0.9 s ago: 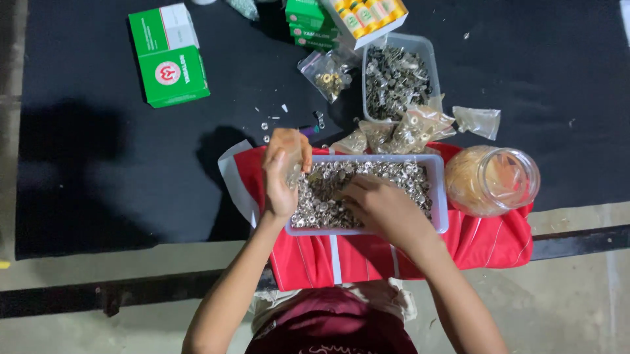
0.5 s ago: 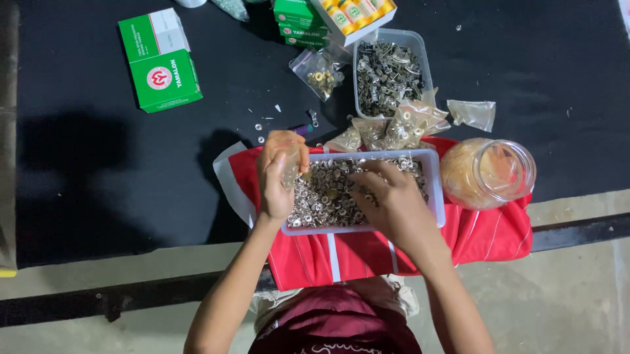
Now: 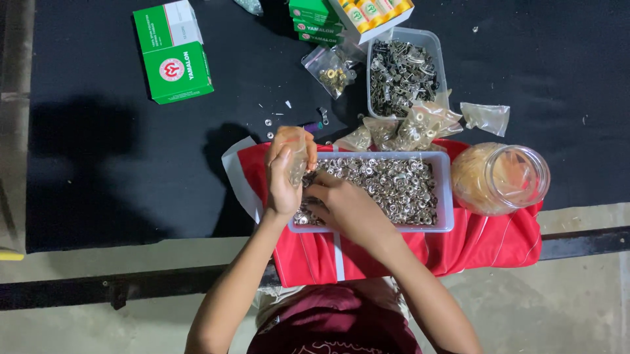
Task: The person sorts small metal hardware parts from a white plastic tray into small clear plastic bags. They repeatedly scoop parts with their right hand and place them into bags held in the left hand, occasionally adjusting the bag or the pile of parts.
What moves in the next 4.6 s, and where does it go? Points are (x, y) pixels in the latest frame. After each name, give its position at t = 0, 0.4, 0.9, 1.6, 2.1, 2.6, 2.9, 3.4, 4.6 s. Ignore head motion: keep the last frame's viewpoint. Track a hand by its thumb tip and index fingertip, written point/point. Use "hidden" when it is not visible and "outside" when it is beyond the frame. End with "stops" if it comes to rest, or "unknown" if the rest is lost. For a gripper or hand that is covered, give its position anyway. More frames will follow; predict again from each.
small clear plastic bag of metal parts: (296, 161) (303, 162) (319, 160) (341, 167) (350, 179) (349, 178) (342, 174) (341, 176) (342, 192)
left hand: (287, 148)/(310, 137) (291, 145)/(314, 135) (321, 146)/(333, 142) (356, 171)/(358, 158) (342, 175)/(354, 169) (347, 171)/(355, 168) (355, 172)/(354, 166) (362, 177)/(364, 167) (344, 193)/(346, 191)
right hand: (311, 211)/(306, 201) (342, 175)/(341, 161) (350, 175)/(356, 169) (376, 170)/(376, 162) (369, 174)/(364, 165) (365, 178)/(362, 168) (361, 179)/(361, 170) (366, 177)/(366, 172) (354, 197)/(348, 189)

